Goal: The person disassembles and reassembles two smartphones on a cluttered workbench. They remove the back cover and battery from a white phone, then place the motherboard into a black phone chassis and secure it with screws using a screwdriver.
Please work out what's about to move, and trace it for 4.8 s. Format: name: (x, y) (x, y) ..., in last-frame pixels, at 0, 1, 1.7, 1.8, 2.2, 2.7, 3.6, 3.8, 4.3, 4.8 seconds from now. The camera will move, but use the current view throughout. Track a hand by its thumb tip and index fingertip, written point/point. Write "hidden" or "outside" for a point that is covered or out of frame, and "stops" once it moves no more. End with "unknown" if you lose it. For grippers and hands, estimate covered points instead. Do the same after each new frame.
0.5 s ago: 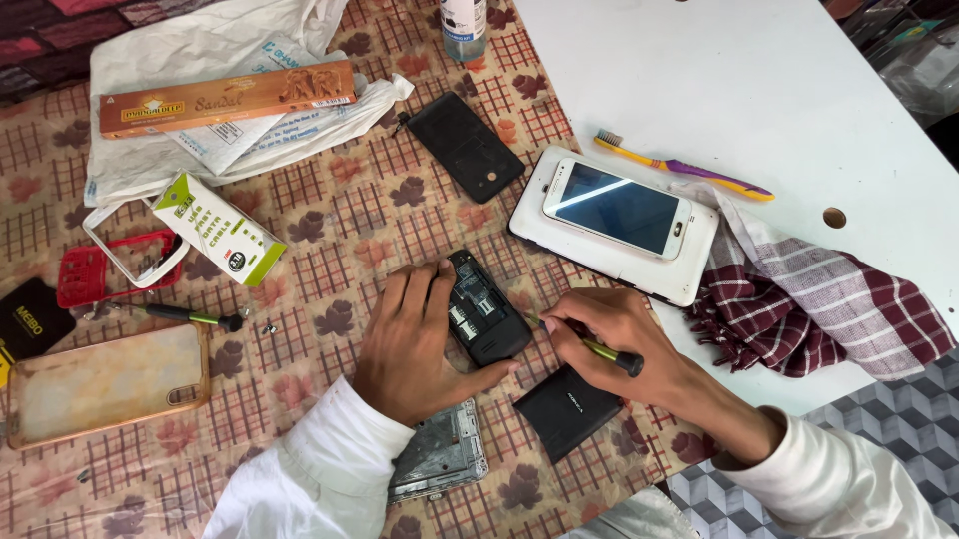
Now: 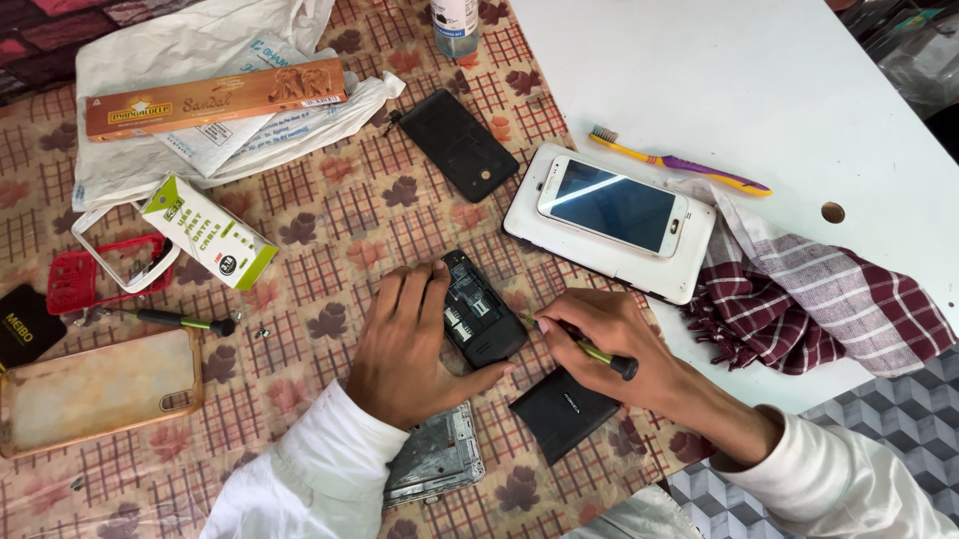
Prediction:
green and black screwdriver: (586, 344) (567, 335) (568, 337) (563, 337) (546, 344) (577, 314) (581, 341) (567, 345) (562, 363) (542, 351)
left hand: (502, 369)/(439, 270) (499, 367)/(442, 271) (513, 381)/(437, 274) (509, 364)/(436, 275) (471, 333)/(441, 275) (426, 302)/(426, 290) (478, 348)/(457, 273) stops
right hand: (549, 331)/(546, 327) (532, 324)/(523, 313) (525, 334)/(508, 301) (521, 354)/(502, 307) (518, 374)/(494, 317) (553, 312)/(545, 282) (541, 325)/(529, 295) (538, 332)/(534, 306) (551, 347)/(548, 338) (540, 344)/(538, 344)

